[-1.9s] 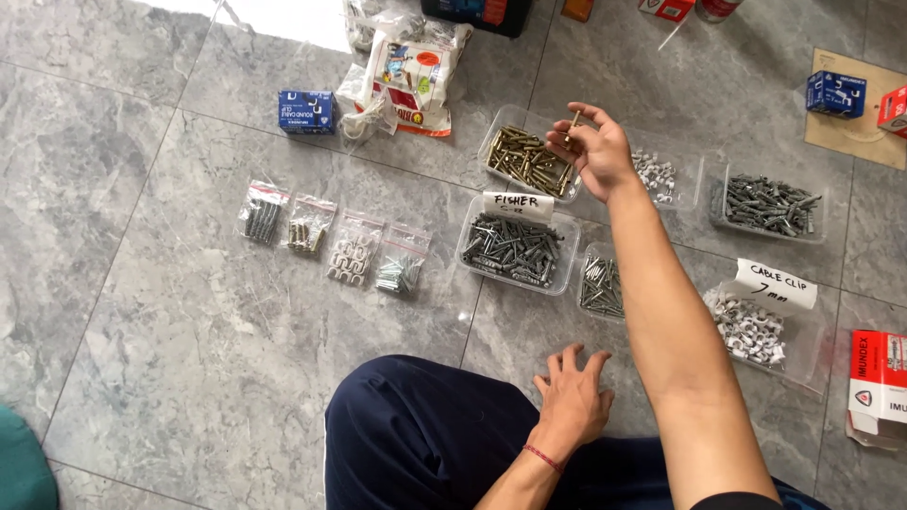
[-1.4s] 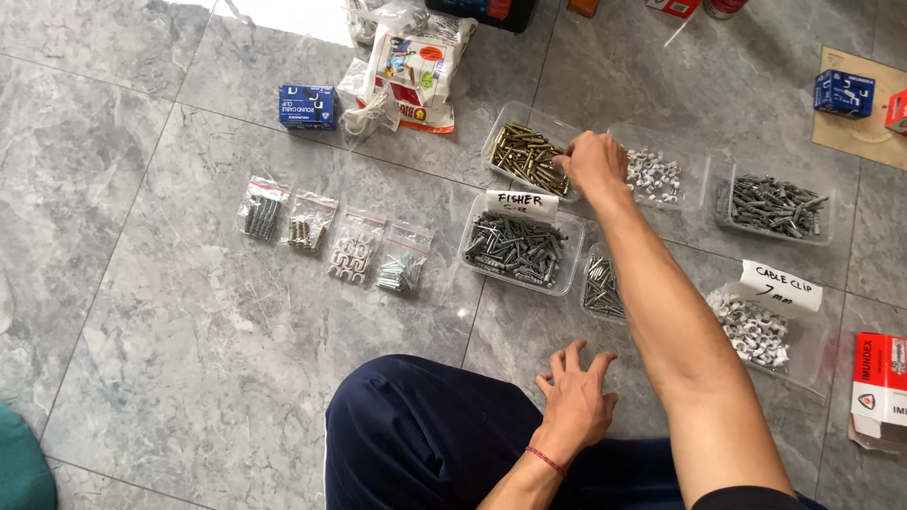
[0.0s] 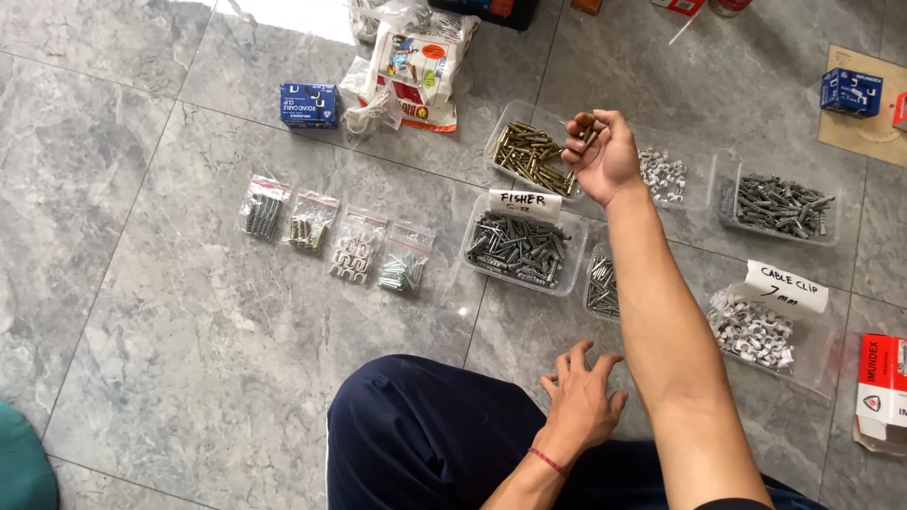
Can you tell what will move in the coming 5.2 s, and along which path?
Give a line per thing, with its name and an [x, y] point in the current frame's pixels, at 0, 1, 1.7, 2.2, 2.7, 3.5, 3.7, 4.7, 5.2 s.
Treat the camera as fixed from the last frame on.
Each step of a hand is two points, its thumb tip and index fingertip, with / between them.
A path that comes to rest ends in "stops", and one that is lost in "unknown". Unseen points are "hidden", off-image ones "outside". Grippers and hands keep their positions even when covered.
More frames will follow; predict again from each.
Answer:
small clear zip bag: hidden hidden hidden hidden hidden hidden hidden [585, 373] [591, 405]
bunch of brass anchor bolts: [588, 133] hidden hidden [569, 143] hidden hidden hidden [621, 365] [633, 385]
left hand: [619, 396]/[616, 359] [616, 408]/[625, 364] [624, 404]/[625, 365] [626, 401]/[624, 365] [626, 402]/[624, 364] [622, 410]/[626, 368] [621, 410]/[625, 369] [591, 384]/[587, 351] [585, 395]/[587, 374]
right hand: [599, 114]/[584, 119] [531, 167]/[533, 159] [532, 151]/[538, 146] [572, 118]/[556, 123] [573, 139]/[572, 139] [563, 132]/[564, 148] [570, 127]/[563, 153] [616, 373]/[617, 366] [637, 372]/[628, 355]

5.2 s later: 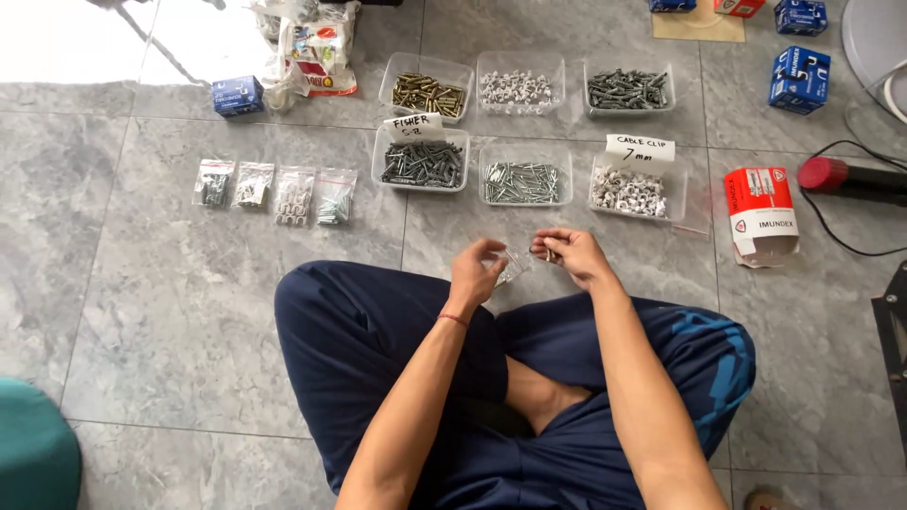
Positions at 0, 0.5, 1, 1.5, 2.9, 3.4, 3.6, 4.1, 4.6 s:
bunch of brass anchor bolts: [548, 254] hidden hidden hidden [544, 249] [542, 244] [539, 244] [536, 244] [529, 247]
left hand: [505, 264]/[503, 248] [523, 277]/[517, 266] [520, 271]/[515, 258] [514, 269]/[509, 255] [510, 262]/[502, 252] [513, 263]/[503, 253] [514, 263]/[504, 253] [513, 262]/[504, 252] [509, 257]/[499, 247]
right hand: [548, 242]/[539, 232] [520, 256]/[513, 243] [537, 262]/[540, 249] [538, 258]/[547, 248] [554, 245]/[562, 226] [553, 243]/[562, 224] [548, 244]/[558, 224] [546, 244]/[553, 226] [543, 245]/[548, 229]

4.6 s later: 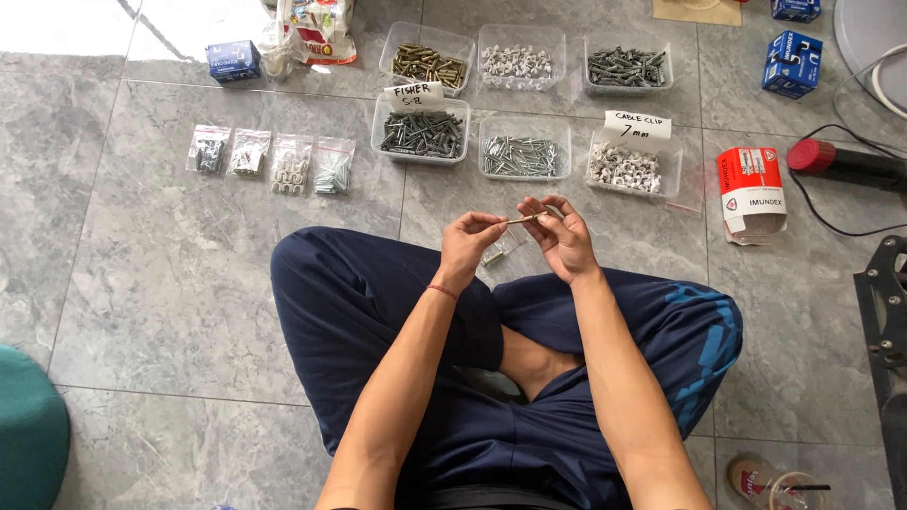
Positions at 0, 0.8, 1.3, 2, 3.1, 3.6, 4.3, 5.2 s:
bunch of brass anchor bolts: [529, 218] [508, 229] [503, 225] [489, 216] [490, 232] [494, 228] [491, 223] [499, 227]
small metal nut: [531, 225] [531, 225] [531, 225] [531, 225] [532, 227] [507, 231] [504, 229] hidden
left hand: [508, 228]/[499, 218] [505, 227]/[494, 209] [495, 218]/[488, 210] [481, 209]/[473, 204] [494, 219]/[484, 215] [489, 215]/[478, 218] stops
right hand: [542, 216]/[547, 200] [503, 236]/[505, 204] [503, 240]/[507, 226] [540, 245]/[545, 243] [534, 234]/[534, 229] [507, 235]/[510, 231] [503, 229]/[508, 222] [496, 233]/[500, 228]

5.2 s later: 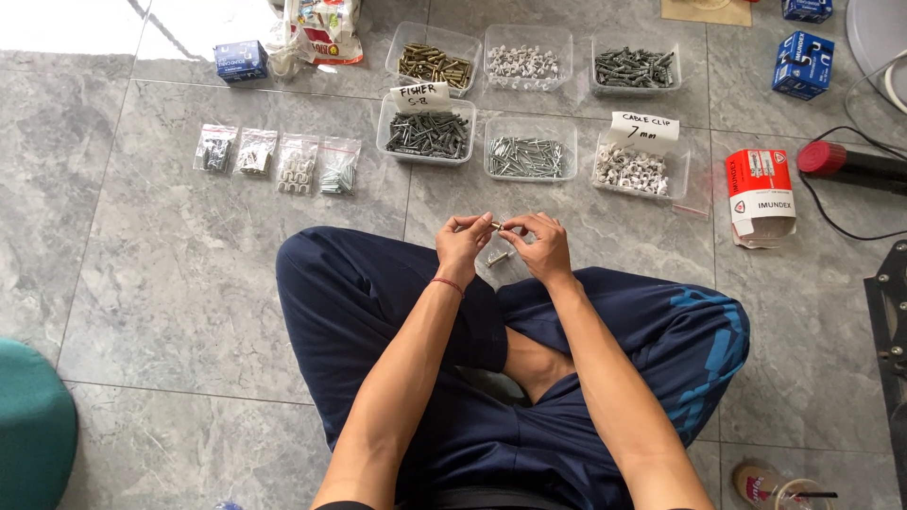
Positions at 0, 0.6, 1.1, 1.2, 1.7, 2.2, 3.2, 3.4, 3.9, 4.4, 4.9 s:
bunch of brass anchor bolts: [502, 227] [499, 228] [498, 227] [500, 228] [503, 237] [529, 227] [549, 214] [545, 213] [520, 224] [514, 228] [499, 243]
left hand: [488, 212]/[476, 219] [490, 213]/[478, 219] [492, 215]/[480, 220] [495, 216]/[482, 221] [497, 218]/[486, 222] [502, 233]/[490, 216] [507, 234]/[505, 229] [505, 232]/[503, 228] [506, 235]/[499, 226] [510, 231]/[506, 225] [510, 212]/[504, 212]
right hand: [498, 232]/[502, 228] [500, 224]/[503, 238] [495, 233]/[506, 236] [501, 228]/[507, 246] [503, 224]/[504, 250] [523, 218]/[523, 219] [543, 211]/[543, 207] [540, 213]/[543, 206] [524, 220]/[533, 214] [523, 222]/[528, 219] [519, 221]/[522, 218]

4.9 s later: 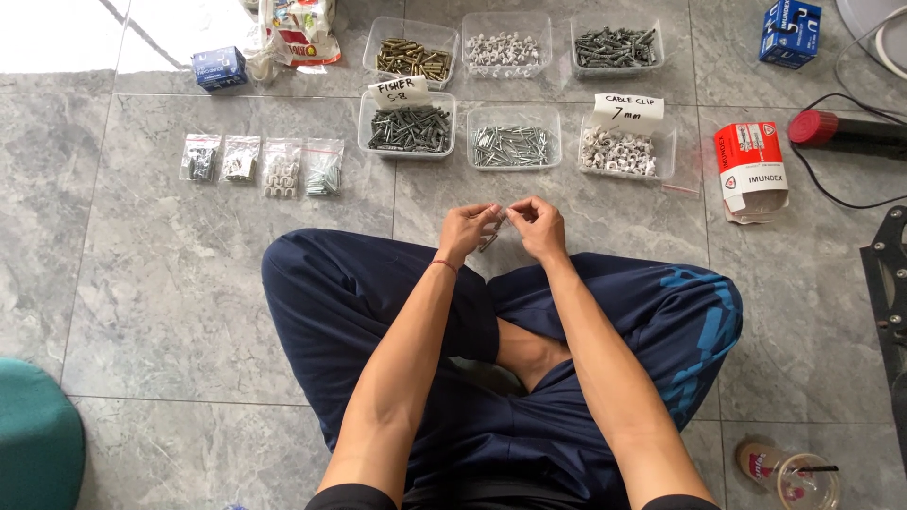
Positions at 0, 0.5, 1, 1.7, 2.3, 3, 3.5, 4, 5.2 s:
small clear zip bag: [490, 232] [491, 232] [490, 230] [496, 215] [511, 198] [506, 200] [490, 228] [484, 231] [486, 237]
bunch of brass anchor bolts: [489, 237] [488, 238] [487, 236] [495, 229] [506, 212] [503, 214] [482, 240] [478, 243] [482, 247]
left hand: [497, 204]/[493, 206] [495, 205]/[492, 205] [498, 217]/[494, 213] [495, 200]/[495, 200] [496, 205]/[490, 206] [497, 212]/[490, 210] [473, 229]/[469, 229] [466, 235]/[452, 226] [477, 241]/[467, 232]
right hand: [507, 213]/[510, 210] [501, 219]/[506, 216] [499, 214]/[505, 217] [498, 216]/[507, 195] [519, 201]/[522, 196] [521, 197]/[521, 196] [506, 231]/[509, 230] [703, 184]/[705, 181] [778, 184]/[798, 172]

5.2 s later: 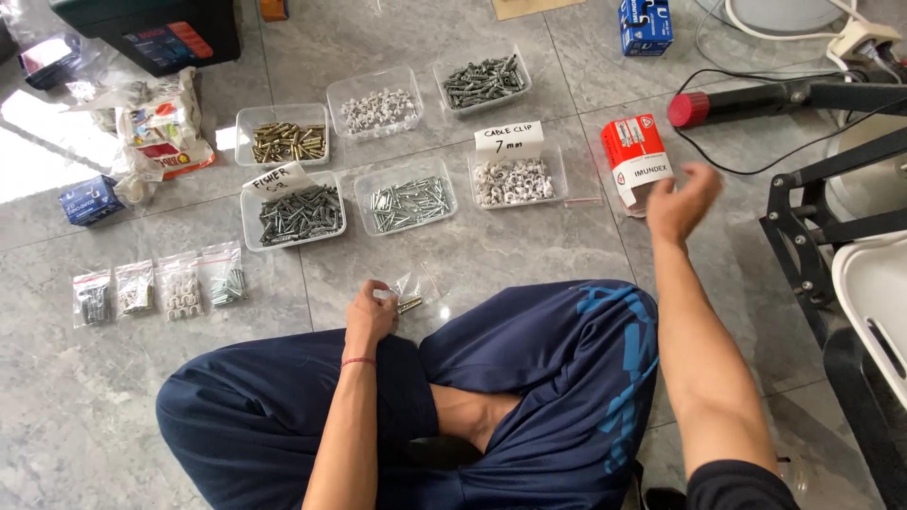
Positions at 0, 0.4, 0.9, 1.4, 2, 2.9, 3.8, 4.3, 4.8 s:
left hand: [400, 301]/[390, 293] [401, 295]/[391, 286] [408, 294]/[392, 278] [406, 293]/[404, 273] [423, 282]/[431, 256] [424, 267]/[432, 254] [421, 269]/[430, 251] [420, 261]/[428, 251] [423, 259]/[430, 249]
right hand: [672, 179]/[684, 166] [587, 211]/[587, 201] [591, 215]/[592, 199] [515, 129]/[507, 115] [335, 158]/[335, 154] [302, 107]/[298, 105] [313, 161]/[322, 161] [290, 111]/[287, 125] [301, 108]/[291, 118]

